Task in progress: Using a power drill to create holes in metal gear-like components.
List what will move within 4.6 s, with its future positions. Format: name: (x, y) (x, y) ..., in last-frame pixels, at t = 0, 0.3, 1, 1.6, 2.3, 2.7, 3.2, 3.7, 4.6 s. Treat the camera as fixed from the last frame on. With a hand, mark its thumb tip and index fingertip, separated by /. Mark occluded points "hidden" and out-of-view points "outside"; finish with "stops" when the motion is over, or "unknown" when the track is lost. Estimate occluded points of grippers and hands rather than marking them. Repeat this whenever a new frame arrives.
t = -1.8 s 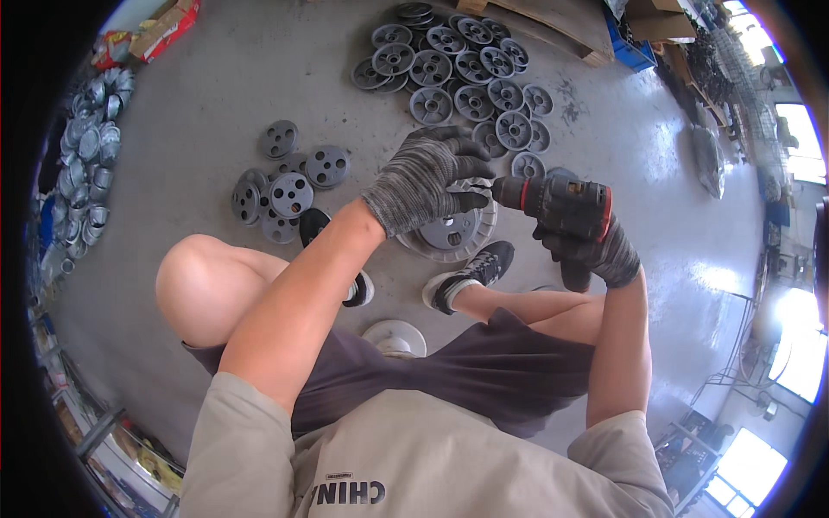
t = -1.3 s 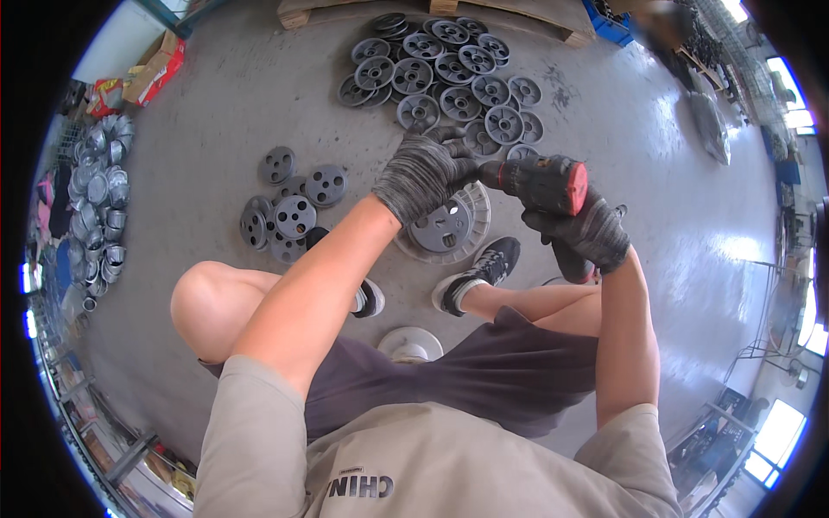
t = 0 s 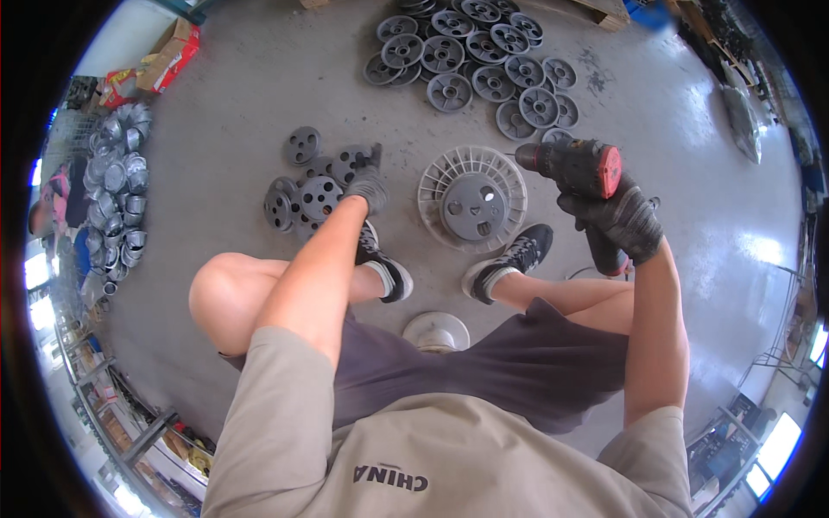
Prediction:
red and black cordless drill: (575, 168) (559, 180) (543, 201) (547, 205) (545, 205) (543, 199) (551, 193) stops
left hand: (390, 153)/(387, 157) (412, 152)/(388, 118) (467, 238)/(462, 168) (471, 238)/(464, 167) (471, 236)/(462, 168) (475, 237)/(469, 168) (479, 238)/(472, 169) (476, 233)/(475, 170) (473, 234)/(473, 171)
right hand: (566, 201)/(571, 172) (555, 217)/(554, 190) (540, 234)/(543, 214) (542, 239)/(555, 223) (544, 238)/(553, 221) (551, 225)/(550, 205) (563, 221)/(553, 198) stops

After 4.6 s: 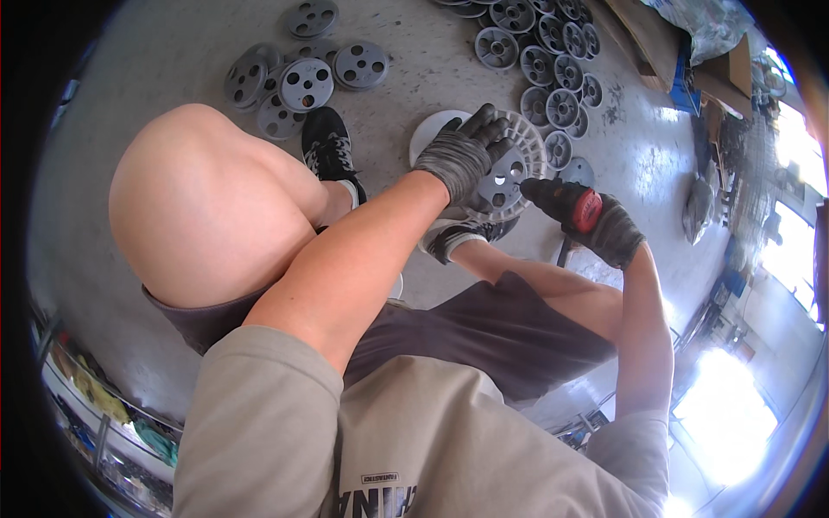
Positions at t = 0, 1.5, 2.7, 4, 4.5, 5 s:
left hand: (474, 198)/(503, 140) (486, 201)/(510, 147) (487, 208)/(513, 146) (486, 187)/(511, 142) (491, 181)/(510, 142) (492, 181)/(512, 145)
right hand: (563, 229)/(567, 207) (571, 207)/(559, 201) (578, 208)/(570, 198) (553, 243)/(554, 221) (554, 237)/(555, 220) (555, 236)/(556, 222)

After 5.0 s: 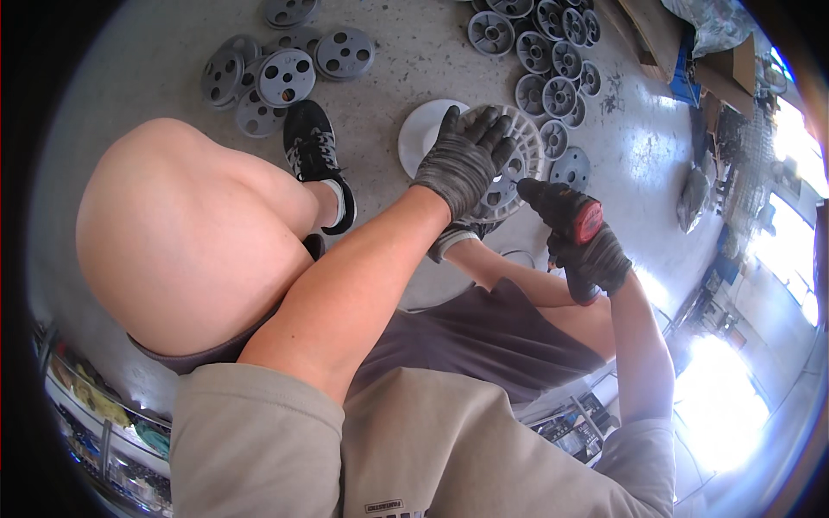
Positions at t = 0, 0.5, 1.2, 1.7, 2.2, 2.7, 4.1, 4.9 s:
red and black cordless drill: (567, 212) (569, 213) (567, 212) (566, 211) (565, 209) (561, 209) (521, 185) (552, 198)
left hand: (485, 177)/(506, 138) (487, 170)/(508, 139) (486, 172)/(507, 139) (487, 173)/(508, 141) (488, 171)/(508, 139) (485, 180)/(507, 140) (458, 189)/(479, 127) (467, 193)/(490, 125)
right hand: (551, 237)/(551, 221) (554, 239)/(554, 225) (551, 236)/(552, 222) (552, 239)/(552, 218) (549, 236)/(551, 225) (547, 240)/(550, 223) (517, 220)/(519, 185) (539, 231)/(539, 201)

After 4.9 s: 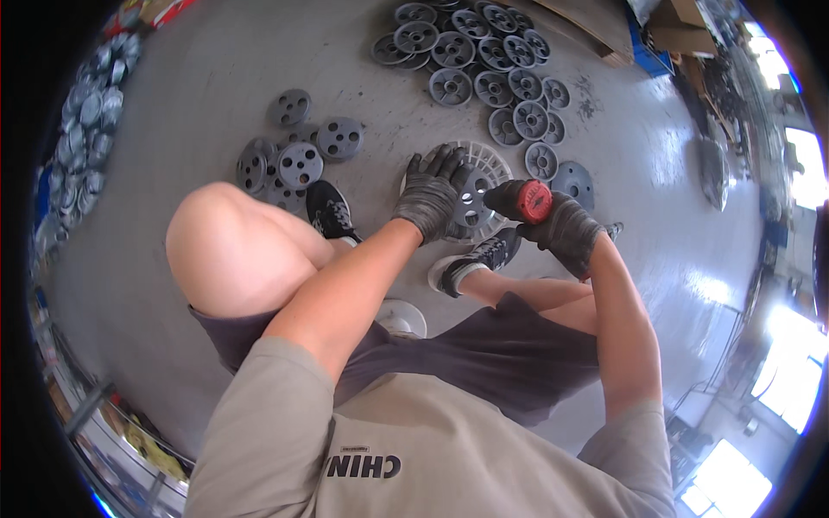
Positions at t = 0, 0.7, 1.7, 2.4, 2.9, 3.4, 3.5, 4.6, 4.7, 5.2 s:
red and black cordless drill: (522, 201) (527, 199) (527, 198) (528, 199) (562, 196) (581, 204) (587, 206) (572, 216) (575, 222) (571, 217)
grey metal disc with holes: (466, 198) (466, 198) (466, 198) (466, 198) (467, 196) (440, 160) (402, 130) (288, 125) stops
grey metal disc with holes: (449, 87) (449, 87) (449, 87) (449, 87) (449, 87) (449, 87) (449, 87) (444, 90) (445, 92) (473, 144)
right hand: (517, 233)/(515, 209) (522, 229)/(521, 203) (523, 227)/(526, 208) (525, 230)/(527, 208) (556, 225)/(566, 203) (577, 232)/(585, 209) (581, 230)/(587, 203) (578, 230)/(578, 201) (582, 237)/(582, 206) (577, 237)/(573, 201)

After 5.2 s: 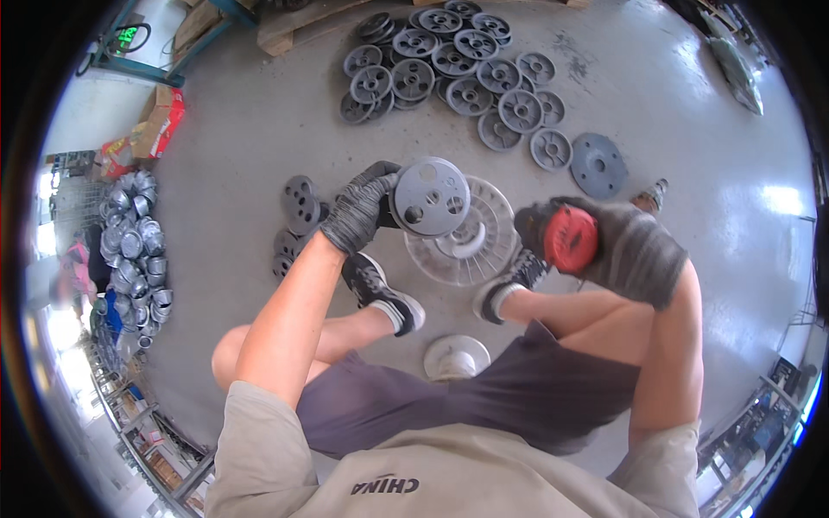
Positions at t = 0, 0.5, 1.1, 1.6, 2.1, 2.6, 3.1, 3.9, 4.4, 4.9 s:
red and black cordless drill: (560, 234) (541, 211) (516, 205) (522, 197) (533, 196) (523, 204) (525, 205) (527, 184) (523, 202) (520, 204)
grey metal disc with holes: (430, 197) (461, 232) (460, 235) stops
left hand: (394, 175)/(407, 172) (450, 236)/(435, 201) (474, 268)/(441, 200) (476, 267)/(440, 200) (478, 265)/(448, 201) (478, 264)/(447, 201) (479, 262)/(444, 199) (421, 210)/(427, 192) (459, 237)/(440, 186) (474, 264)/(453, 199)
right hand: (571, 257)/(558, 214) (544, 258)/(544, 225) (513, 246)/(523, 224) (534, 239)/(543, 219) (540, 237)/(543, 219) (532, 240)/(538, 230) (531, 243)/(533, 226) (538, 229)/(531, 201) (534, 241)/(534, 220) (531, 241)/(534, 224)

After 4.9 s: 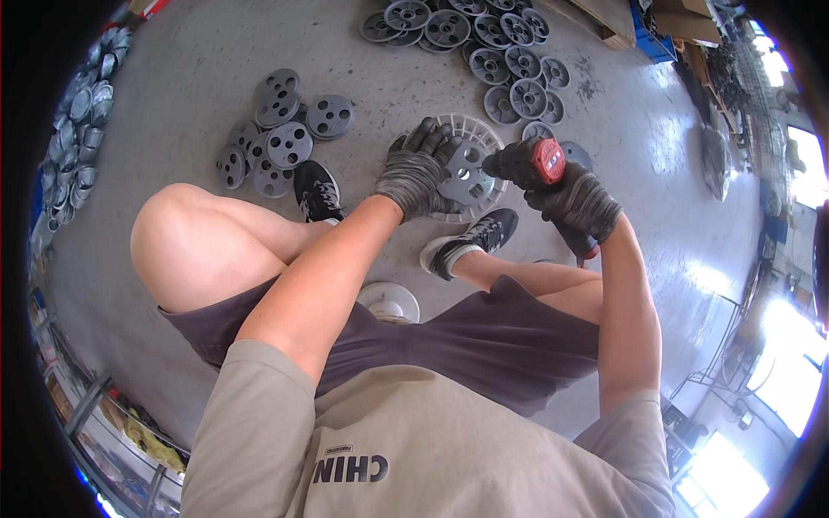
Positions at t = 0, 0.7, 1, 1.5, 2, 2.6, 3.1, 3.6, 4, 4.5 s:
red and black cordless drill: (530, 163) (525, 167) (525, 169) (537, 169) (540, 170) stops
right hand: (531, 198)/(532, 186) (529, 198)/(530, 187) (536, 202)/(532, 183) (542, 197)/(539, 171) (544, 196)/(542, 172) (547, 196)/(545, 173) (550, 197)/(546, 172) (557, 193)/(545, 168) (555, 191)/(538, 164) (549, 183)/(530, 159)

